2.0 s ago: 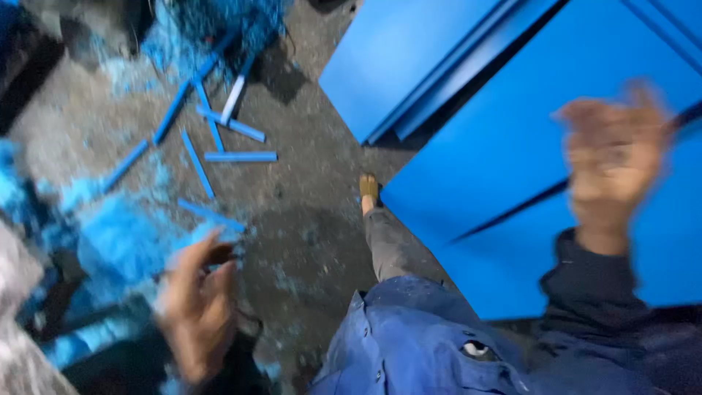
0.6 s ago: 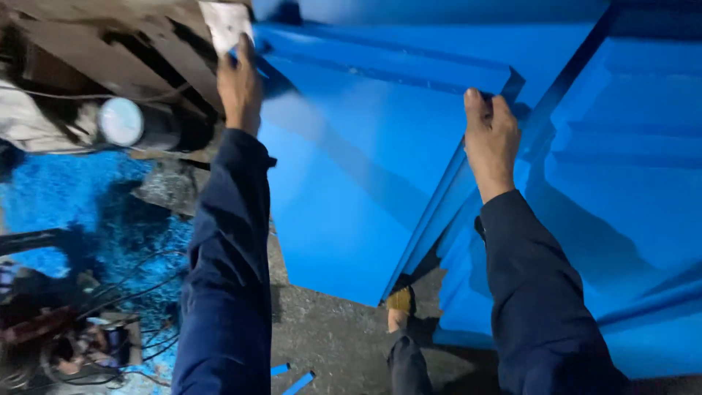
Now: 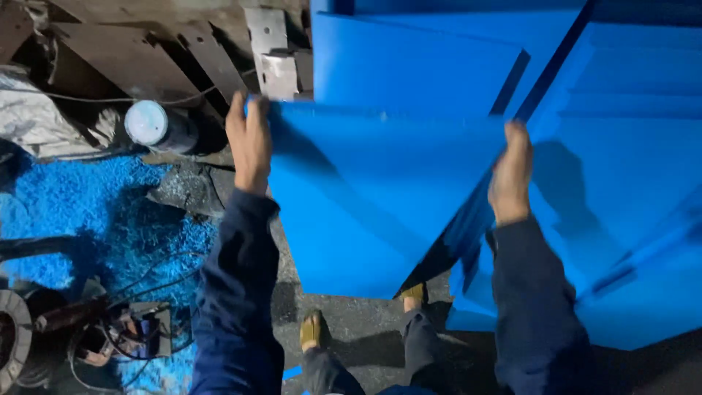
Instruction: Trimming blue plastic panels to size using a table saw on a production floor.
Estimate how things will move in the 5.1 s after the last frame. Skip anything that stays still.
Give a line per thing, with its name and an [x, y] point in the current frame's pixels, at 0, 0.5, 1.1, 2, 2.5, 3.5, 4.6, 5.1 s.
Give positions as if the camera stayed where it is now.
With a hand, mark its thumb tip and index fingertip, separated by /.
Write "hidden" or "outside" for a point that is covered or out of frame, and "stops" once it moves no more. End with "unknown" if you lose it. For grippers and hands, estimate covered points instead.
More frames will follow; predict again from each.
blue plastic panel: [373, 192] outside outside outside outside outside outside outside
left hand: [254, 100]/[261, 107] [169, 380]/[180, 366] outside [325, 349]/[338, 324] [348, 323]/[348, 327] outside outside outside
right hand: [513, 134]/[504, 132] outside outside outside outside outside outside outside

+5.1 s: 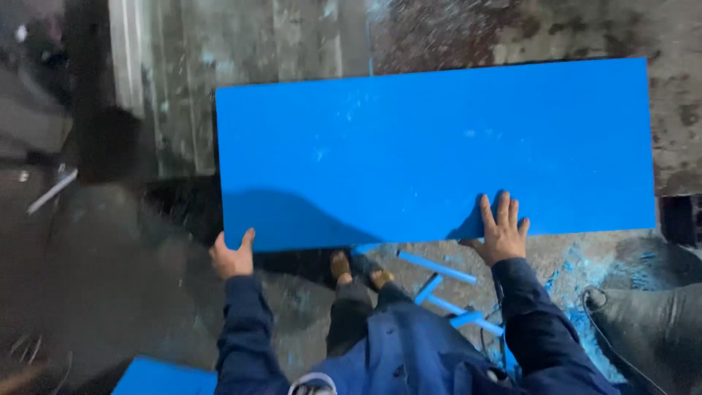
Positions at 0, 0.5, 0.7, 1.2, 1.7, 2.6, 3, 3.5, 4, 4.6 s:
blue plastic panel: [435, 154] [493, 100] [498, 84] [466, 112] hidden hidden hidden hidden hidden hidden
narrow blue plastic strip: [437, 267] [437, 267] [437, 267] [437, 267] [437, 267] [437, 267] [422, 277] [371, 314] [256, 206] outside
left hand: [248, 233]/[219, 231] [322, 197]/[291, 188] [358, 178]/[333, 169] [294, 200]/[291, 193] [196, 239]/[194, 234] [306, 293]/[309, 285] [305, 289]/[307, 280] [303, 302]/[305, 302] [234, 211]/[240, 196] [106, 39]/[84, 33]
right hand: [460, 251]/[481, 203] [469, 195]/[508, 146] [403, 181]/[431, 143] [432, 147]/[463, 116] [350, 207]/[363, 189] [390, 289]/[390, 294] [392, 269]/[394, 274] [297, 337]/[307, 328] [279, 245]/[292, 242] [276, 51]/[283, 44]

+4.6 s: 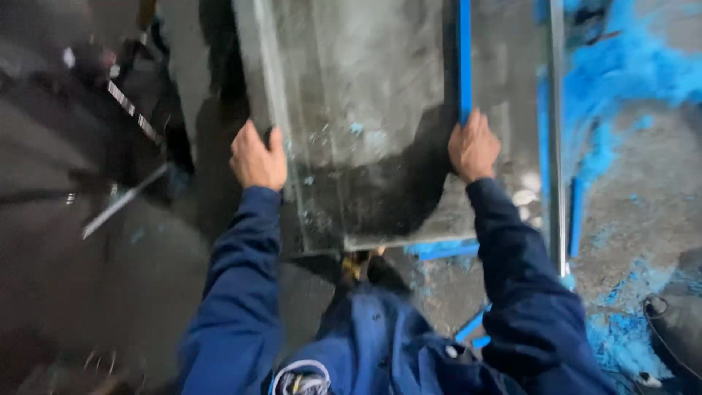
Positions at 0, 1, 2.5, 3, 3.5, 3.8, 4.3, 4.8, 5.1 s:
narrow blue plastic strip: [465, 71] [536, 206] [409, 47] [510, 295] [351, 214] [296, 189] [230, 198] [242, 159] [243, 155]
left hand: [276, 129]/[245, 118] [271, 125]/[244, 117] [273, 132]/[252, 108] [269, 135]/[248, 110] [322, 222]/[315, 203] [321, 252]/[326, 240] [246, 226]/[235, 231] [253, 142]/[241, 140] [277, 141]/[243, 127]
right hand: [458, 129]/[469, 123] [500, 245]/[523, 220] [385, 116]/[401, 92] [475, 294]/[503, 302] [349, 264]/[363, 243] [329, 282]/[328, 255] [434, 274]/[441, 255] [425, 264]/[448, 242] [434, 236]/[471, 211]

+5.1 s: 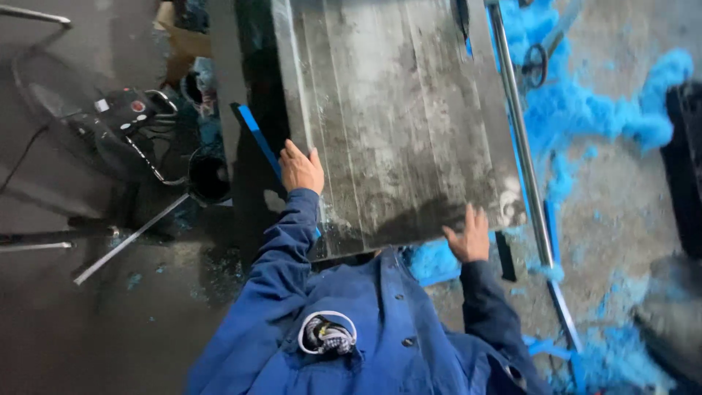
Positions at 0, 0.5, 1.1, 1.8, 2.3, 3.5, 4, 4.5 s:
left hand: [316, 151]/[288, 142] [321, 152]/[315, 130] stops
right hand: [443, 230]/[470, 205] [410, 203]/[426, 166] [445, 195]/[462, 167] [505, 184]/[530, 177] stops

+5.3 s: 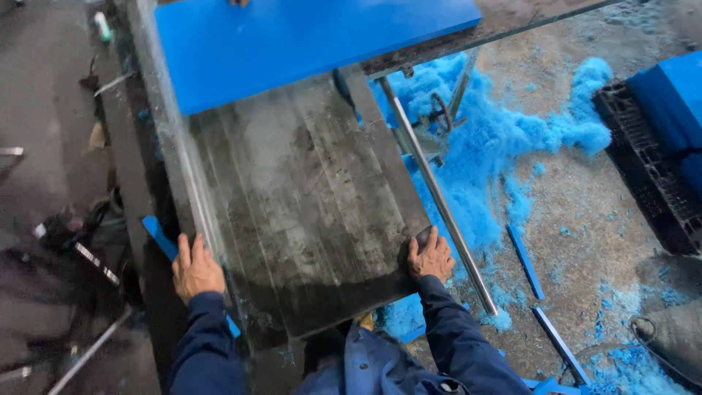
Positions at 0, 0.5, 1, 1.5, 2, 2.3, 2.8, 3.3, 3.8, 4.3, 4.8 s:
blue plastic panel: [313, 38] [313, 38] [313, 38] [313, 38] [313, 38] [313, 38] [313, 38] [313, 38] [313, 38] [302, 81] [296, 83]
left hand: [208, 251]/[200, 234] [209, 250]/[200, 235] [212, 251]/[202, 234] [202, 255]/[197, 238] [200, 252]/[193, 236] [205, 253]/[195, 236] [208, 256]/[198, 239] [230, 259]/[217, 237] [249, 265]/[238, 241] [249, 146]/[232, 130] [235, 133]/[218, 115]
right hand: [413, 242]/[435, 228] [412, 241]/[437, 227] [413, 241]/[437, 227] [346, 245]/[354, 217] [302, 257]/[302, 212] [303, 256]/[303, 212] [305, 257]/[304, 213] [304, 260]/[302, 215] [303, 259]/[302, 216] [293, 200]/[296, 178] [269, 115]/[275, 94]

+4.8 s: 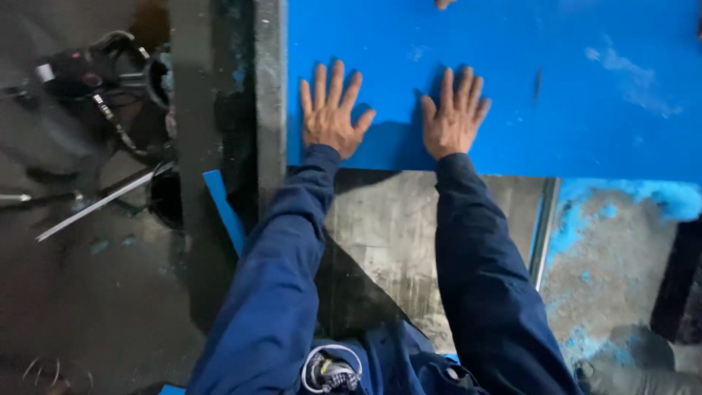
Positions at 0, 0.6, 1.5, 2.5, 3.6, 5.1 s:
blue plastic panel: [499, 86] [502, 127] [471, 233] [452, 386] [571, 382] [663, 381]
left hand: [370, 112]/[355, 72] [369, 149]/[356, 109] [375, 208]/[361, 173] [336, 332]/[307, 308] [400, 317]/[377, 300] [445, 277]/[430, 259]
right hand: [424, 101]/[449, 73] [421, 135]/[445, 108] [424, 195]/[449, 170] [477, 355]/[512, 356] [584, 330]/[572, 328] [637, 322]/[618, 314]

